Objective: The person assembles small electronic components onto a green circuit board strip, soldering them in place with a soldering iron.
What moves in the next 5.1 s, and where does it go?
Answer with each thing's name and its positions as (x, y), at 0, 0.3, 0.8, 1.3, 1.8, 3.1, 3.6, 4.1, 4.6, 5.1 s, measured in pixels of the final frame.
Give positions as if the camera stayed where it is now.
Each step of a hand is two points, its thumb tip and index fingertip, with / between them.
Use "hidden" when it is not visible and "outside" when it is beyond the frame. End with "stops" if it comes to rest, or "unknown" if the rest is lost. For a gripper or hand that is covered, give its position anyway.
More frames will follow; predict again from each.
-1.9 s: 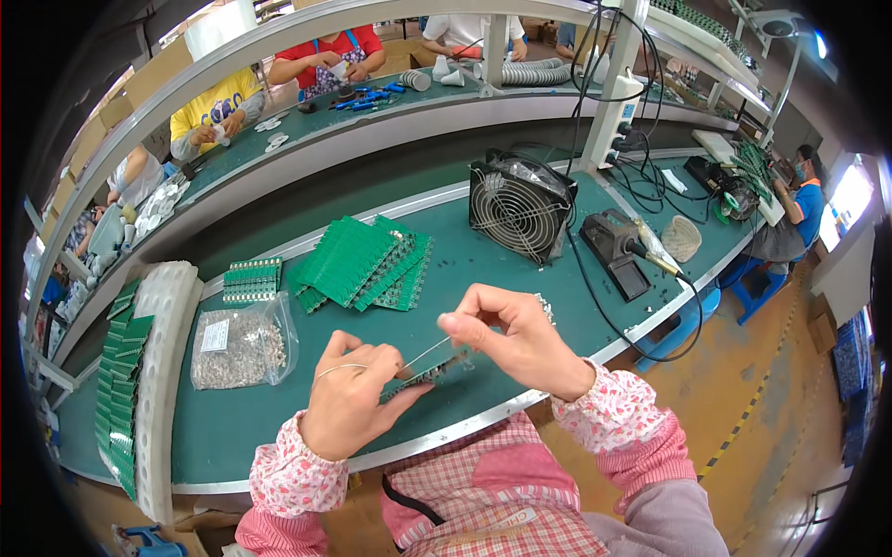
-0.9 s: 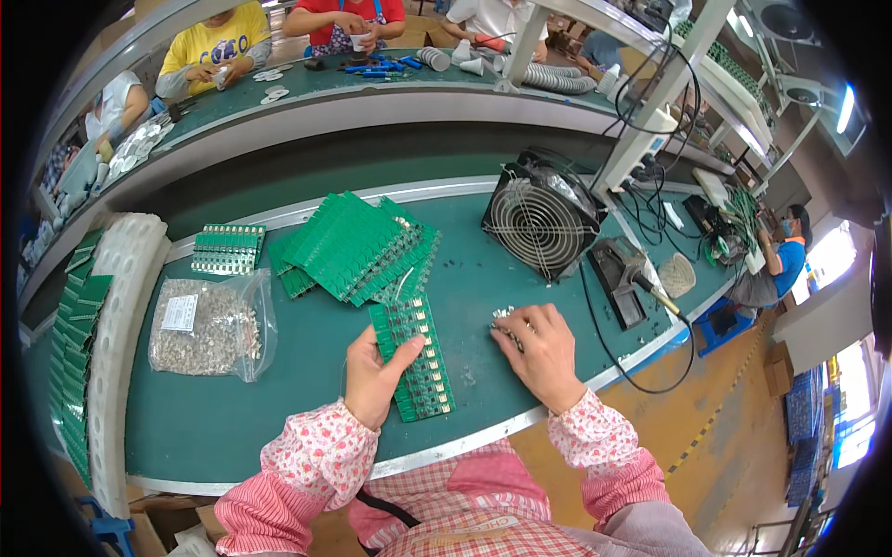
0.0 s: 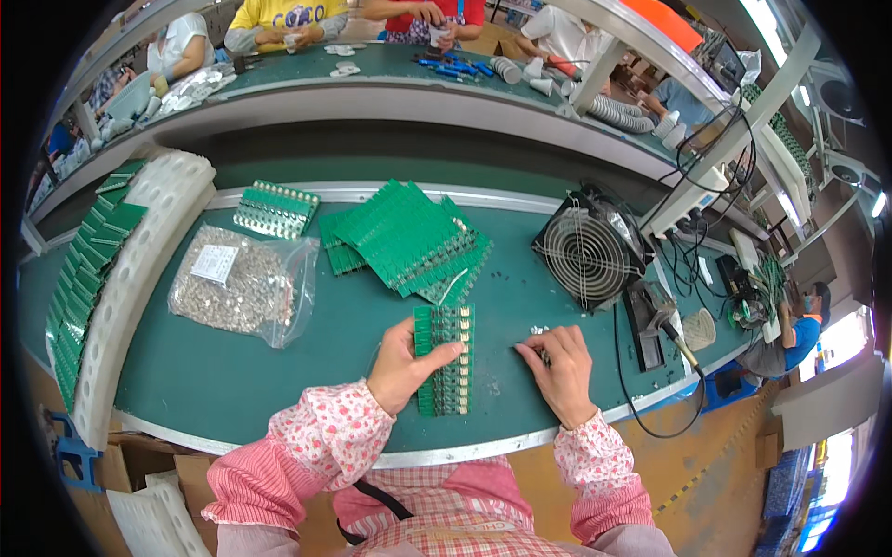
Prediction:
green circuit board strip: (445, 359) (433, 363) (434, 369) (437, 369) (435, 368) (434, 381) (434, 387) (444, 381) (429, 371) (427, 366)
thin solder wire: (450, 290) (441, 291) (445, 304) (452, 301) (452, 299) (442, 304) (443, 311) (453, 311) (439, 304) (439, 296)
small metal connector: hidden hidden hidden hidden (485, 357) (457, 335) (454, 340) (451, 334) (432, 324) (430, 318)
small metal connector: hidden hidden hidden hidden hidden hidden hidden (528, 328) (484, 352) (461, 361)
left hand: (459, 348)/(454, 328) (450, 348)/(445, 333) (449, 354)/(452, 341) (452, 356)/(453, 345) (453, 354)/(452, 344) (457, 355)/(446, 344) (456, 364)/(443, 348) (461, 371)/(448, 359) (444, 361)/(437, 352) (444, 354)/(438, 350)
right hand: (529, 346)/(537, 343) (553, 343)/(558, 333) (535, 355)/(536, 344) (523, 350)/(528, 343) (504, 361)/(509, 352) (470, 330)/(467, 334) (464, 337)/(467, 338) (535, 332)/(542, 323) (483, 356)/(491, 347) (482, 377)/(473, 364)

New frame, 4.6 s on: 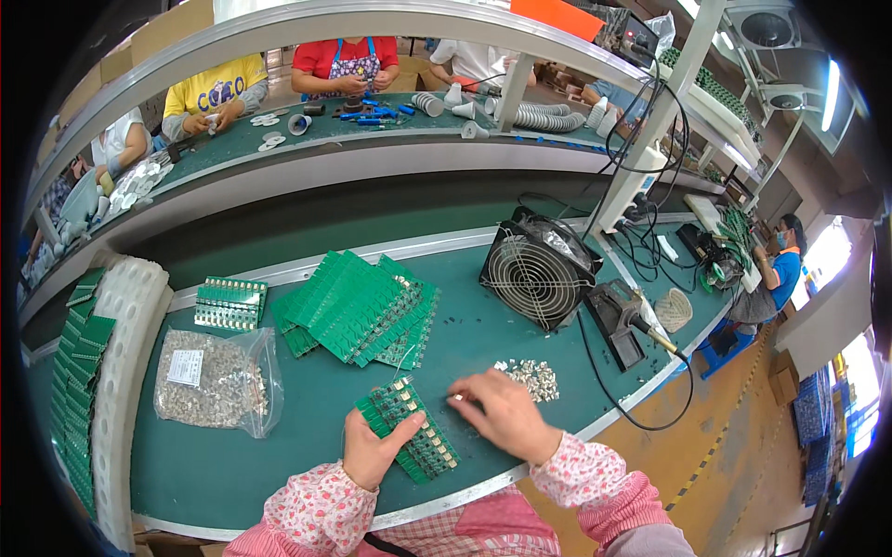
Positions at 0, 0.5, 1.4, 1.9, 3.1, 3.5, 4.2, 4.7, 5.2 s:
small metal connector: (400, 384) (396, 379) (408, 386) (402, 376) (418, 386) (412, 386) (414, 392) hidden hidden
small metal connector: (457, 398) (438, 411) (417, 397) (407, 388) (422, 398) (415, 398) hidden hidden hidden
small metal connector: hidden hidden hidden hidden (453, 402) (429, 406) (426, 413) hidden hidden
small metal connector: hidden hidden hidden hidden hidden hidden hidden (485, 380) (439, 415)
left hand: (419, 416)/(411, 409) (417, 411)/(411, 407) (427, 420)/(416, 402) (420, 412)/(412, 401) (430, 424)/(424, 409) (426, 421)/(417, 408) (431, 433)/(424, 413) (431, 420)/(420, 398) (432, 421)/(420, 402)
right hand: (457, 402)/(462, 392) (462, 422)/(450, 412) (425, 392)/(423, 394) (480, 373)/(485, 358) (463, 409)/(465, 399) (438, 409)/(437, 410) (435, 413)/(435, 411) (492, 385)/(498, 377) (447, 417)/(455, 408)

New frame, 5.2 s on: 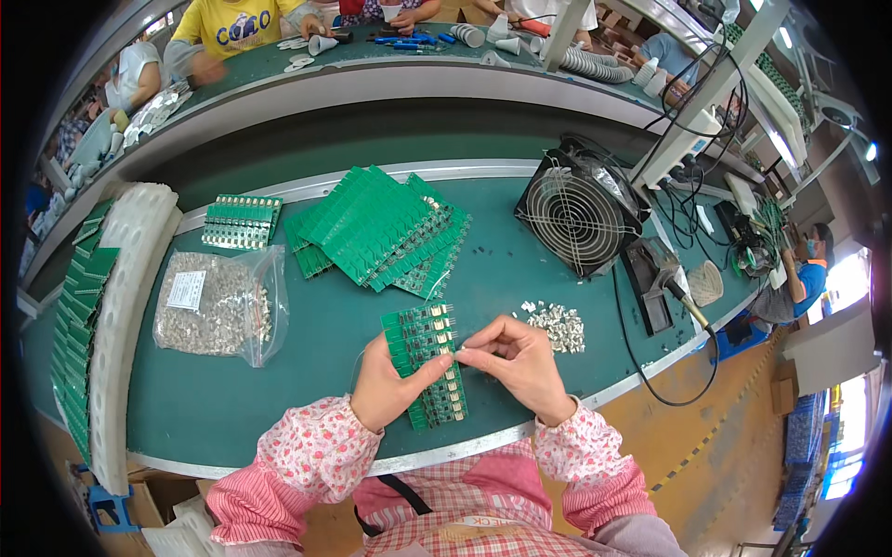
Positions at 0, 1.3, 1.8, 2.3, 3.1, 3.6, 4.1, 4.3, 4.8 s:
green circuit board strip: (425, 366) (423, 360) (427, 363) (429, 369) (422, 359) stops
thin solder wire: (431, 291) (424, 284) (437, 290) (440, 292) (434, 283) (428, 272) (428, 275) stops
small metal connector: hidden (476, 349) (455, 346) (455, 350) hidden hidden hidden hidden hidden
small metal connector: hidden hidden hidden hidden hidden (475, 328) (481, 331) (466, 331) (450, 335)
right hand: (464, 356)/(473, 347) (483, 355)/(489, 348) (464, 346)/(462, 345) (463, 351)/(464, 347) (515, 318)/(517, 311) (489, 327)/(476, 320) (485, 332)/(480, 333) (479, 330)/(475, 335) (459, 338)/(459, 342)

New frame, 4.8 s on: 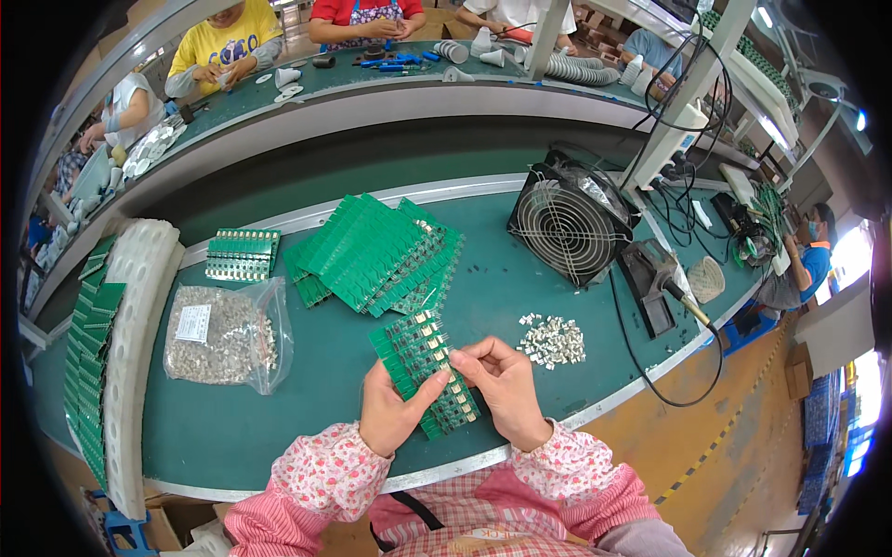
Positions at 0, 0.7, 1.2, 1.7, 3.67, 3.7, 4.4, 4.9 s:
right hand: (458, 358)/(459, 361) (459, 361)/(466, 363) (531, 327)/(535, 318) (529, 320)/(533, 313) (532, 311)/(537, 306) (529, 314)/(534, 310) (504, 343)/(501, 334) (473, 392)/(479, 386)

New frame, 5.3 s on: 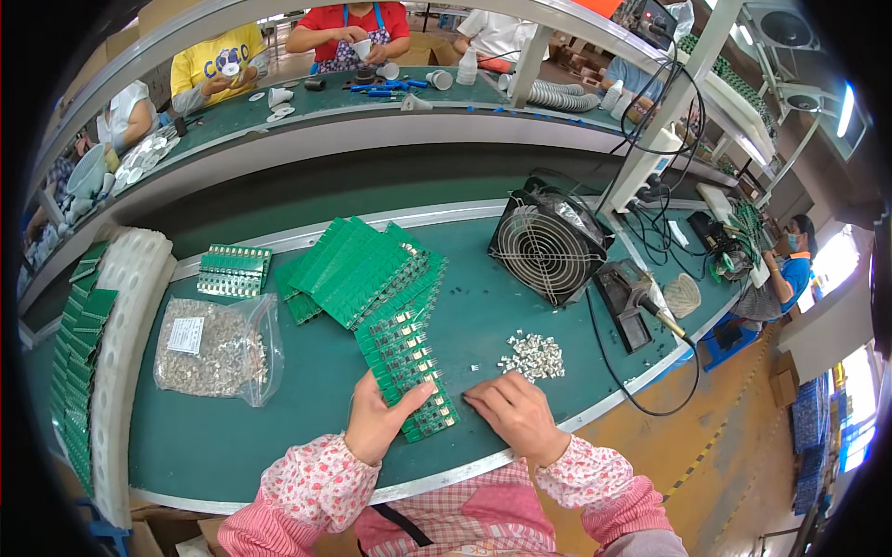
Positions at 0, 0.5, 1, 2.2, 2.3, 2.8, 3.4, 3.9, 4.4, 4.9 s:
small metal connector: (464, 395) (439, 384) (438, 387) hidden hidden hidden hidden hidden hidden hidden
small metal connector: hidden hidden hidden (460, 368) (455, 379) (439, 386) (439, 395) hidden hidden hidden
small metal connector: hidden hidden hidden hidden hidden hidden hidden hidden (477, 375) (464, 388)
right hand: (476, 403)/(472, 395) (447, 386)/(447, 384) (448, 387)/(449, 388) (469, 374)/(472, 368) (464, 379)/(464, 376) (448, 388)/(454, 385) (448, 396)/(457, 383) (500, 377)/(501, 365) (488, 381)/(490, 372) (478, 392)/(481, 382)

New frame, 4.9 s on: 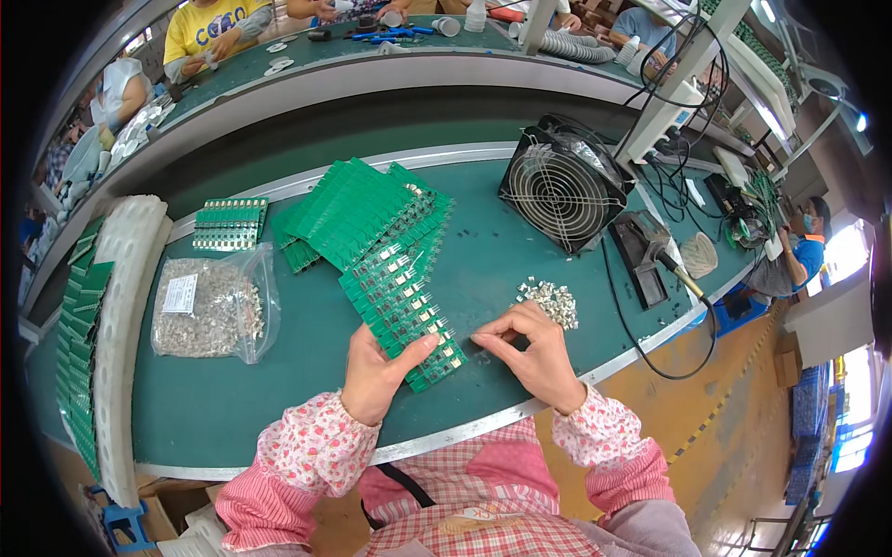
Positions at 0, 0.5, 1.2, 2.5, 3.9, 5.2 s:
green circuit board strip: (403, 317) (406, 317) (414, 323) (403, 315) (402, 319) (441, 379)
left hand: (433, 341)/(422, 316) (437, 342)/(427, 318) (442, 347)/(433, 323) (434, 338)/(425, 316) (436, 342)/(426, 323) (390, 392)/(387, 380)
right hand: (486, 341)/(490, 330) (466, 348)/(468, 349) (466, 353)/(473, 349) (479, 348)/(476, 350) (468, 354)/(475, 352) (497, 384)/(499, 370)

